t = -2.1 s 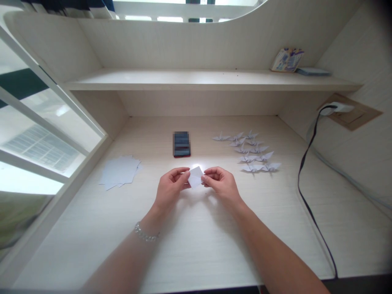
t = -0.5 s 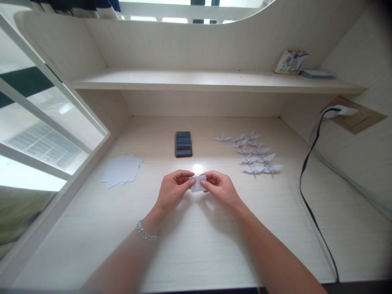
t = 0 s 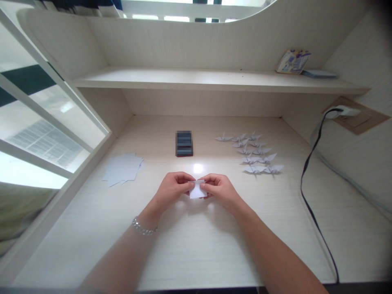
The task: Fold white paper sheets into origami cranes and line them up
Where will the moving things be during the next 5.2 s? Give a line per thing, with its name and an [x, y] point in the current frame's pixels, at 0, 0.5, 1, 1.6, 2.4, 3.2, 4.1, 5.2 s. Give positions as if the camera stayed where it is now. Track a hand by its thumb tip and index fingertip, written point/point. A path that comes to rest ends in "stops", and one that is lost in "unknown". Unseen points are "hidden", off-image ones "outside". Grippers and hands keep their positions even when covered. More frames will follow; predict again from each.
left hand: [196, 185]/[197, 183] [193, 185]/[196, 184] [196, 187]/[197, 185] [194, 183]/[197, 181] [195, 180]/[193, 173] [195, 180]/[193, 171] [196, 180]/[193, 173] [196, 179]/[192, 174]

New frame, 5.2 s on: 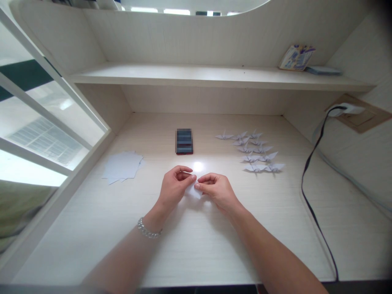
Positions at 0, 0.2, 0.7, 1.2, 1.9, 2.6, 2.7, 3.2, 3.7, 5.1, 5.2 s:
partly folded white origami paper: [194, 189] [194, 188] [194, 188] [193, 187] [195, 190] [196, 178] [194, 175] [193, 173] [194, 174] [200, 183] [198, 180]
left hand: [197, 177]/[192, 173] [198, 179]/[194, 173] [197, 179]/[192, 173] [191, 171]/[191, 168] [197, 180]/[193, 173] [202, 183]/[197, 175] [199, 180]/[193, 171] [197, 177]/[190, 169] [199, 179]/[192, 171] [204, 187]/[200, 177] [203, 184]/[198, 175]
right hand: [197, 186]/[199, 183] [197, 185]/[198, 182] [197, 184]/[200, 183] [198, 185]/[201, 183] [196, 185]/[198, 189] [202, 177]/[201, 180] stops

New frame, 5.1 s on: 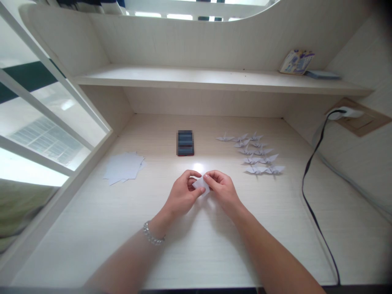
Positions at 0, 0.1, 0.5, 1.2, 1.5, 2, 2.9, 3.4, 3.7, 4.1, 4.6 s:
partly folded white origami paper: [201, 185] [199, 181] [200, 189] [194, 183] [194, 184] [198, 189] [196, 187] [201, 181] [201, 196] [207, 189] [205, 193]
left hand: [205, 188]/[201, 178] [203, 186]/[199, 177] [201, 180]/[199, 181] [194, 174]/[194, 176] [195, 174]/[194, 177] [201, 180]/[200, 184] [197, 176]/[196, 180] [197, 178]/[197, 180] [197, 188]/[199, 192] [192, 188]/[194, 192] [196, 189]/[197, 193]
right hand: [205, 177]/[204, 180] [204, 178]/[203, 181] [202, 181]/[201, 186] [201, 183]/[200, 188] [200, 185]/[200, 188] [202, 184]/[201, 188] [204, 188]/[203, 190] [206, 177]/[205, 180] [204, 188]/[203, 191] [212, 181]/[212, 184] [208, 184]/[207, 187]

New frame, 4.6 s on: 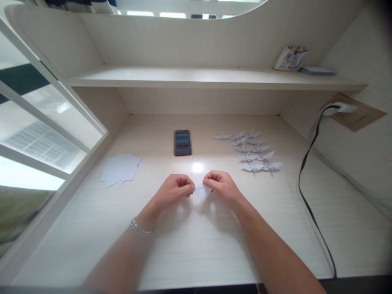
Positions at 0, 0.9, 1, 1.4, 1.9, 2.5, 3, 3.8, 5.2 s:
partly folded white origami paper: [202, 192] [199, 178] [195, 179] [191, 175] [195, 179] [195, 183] [196, 185] [195, 183] [197, 187]
left hand: [193, 188]/[194, 193] [196, 177]/[197, 178] [195, 175]/[196, 177] [197, 179]/[197, 174] [198, 183]/[198, 179] [200, 183]/[199, 184] [198, 184]/[198, 184] [198, 183]/[200, 179] [200, 187]/[201, 187]
right hand: [205, 183]/[204, 186] [207, 173]/[205, 175] [202, 176]/[201, 179] [199, 181]/[198, 186] [201, 178]/[202, 181] [201, 182]/[202, 182] [203, 182]/[202, 179] [203, 181]/[202, 179] [202, 185]/[199, 186]

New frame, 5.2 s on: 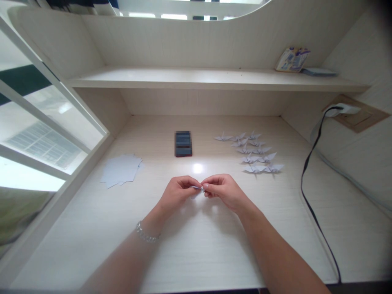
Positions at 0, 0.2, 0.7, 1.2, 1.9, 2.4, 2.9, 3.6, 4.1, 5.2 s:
partly folded white origami paper: [198, 189] [197, 190] [195, 186] [195, 184] [195, 184] [195, 187] [197, 186] [198, 183] [198, 184] [196, 181]
left hand: [202, 189]/[202, 189] [200, 189]/[202, 188] [194, 179]/[198, 178] [200, 189]/[200, 177] [198, 189]/[198, 174] [198, 190]/[198, 181] [199, 184]/[197, 182] [197, 183]/[194, 179] stops
right hand: [203, 187]/[200, 187] [203, 186]/[200, 186] [204, 181]/[201, 182] [202, 181]/[201, 182] [203, 181]/[201, 183] [202, 181]/[201, 183] [201, 181]/[199, 183] [204, 181]/[203, 178] [202, 182]/[201, 179] [201, 184]/[200, 187]

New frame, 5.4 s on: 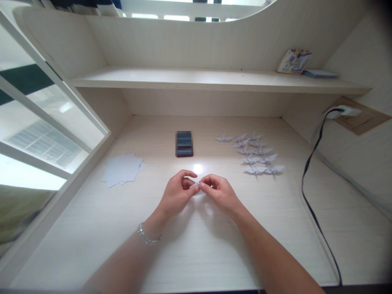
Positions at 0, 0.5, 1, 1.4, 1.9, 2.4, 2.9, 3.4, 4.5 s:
left hand: [202, 187]/[197, 178] [201, 187]/[197, 178] [196, 184]/[192, 175] [195, 182]/[189, 173] [194, 180]/[188, 171] [194, 180]/[187, 171] [197, 181]/[193, 172] [201, 184]/[202, 187] [199, 190]/[200, 193]
right hand: [202, 185]/[201, 188] [203, 184]/[202, 188] [203, 184]/[204, 189] [204, 183]/[205, 189] [205, 181]/[206, 188] [206, 179]/[206, 186] [206, 177]/[207, 184] [204, 182]/[205, 189] [207, 192]/[208, 195]

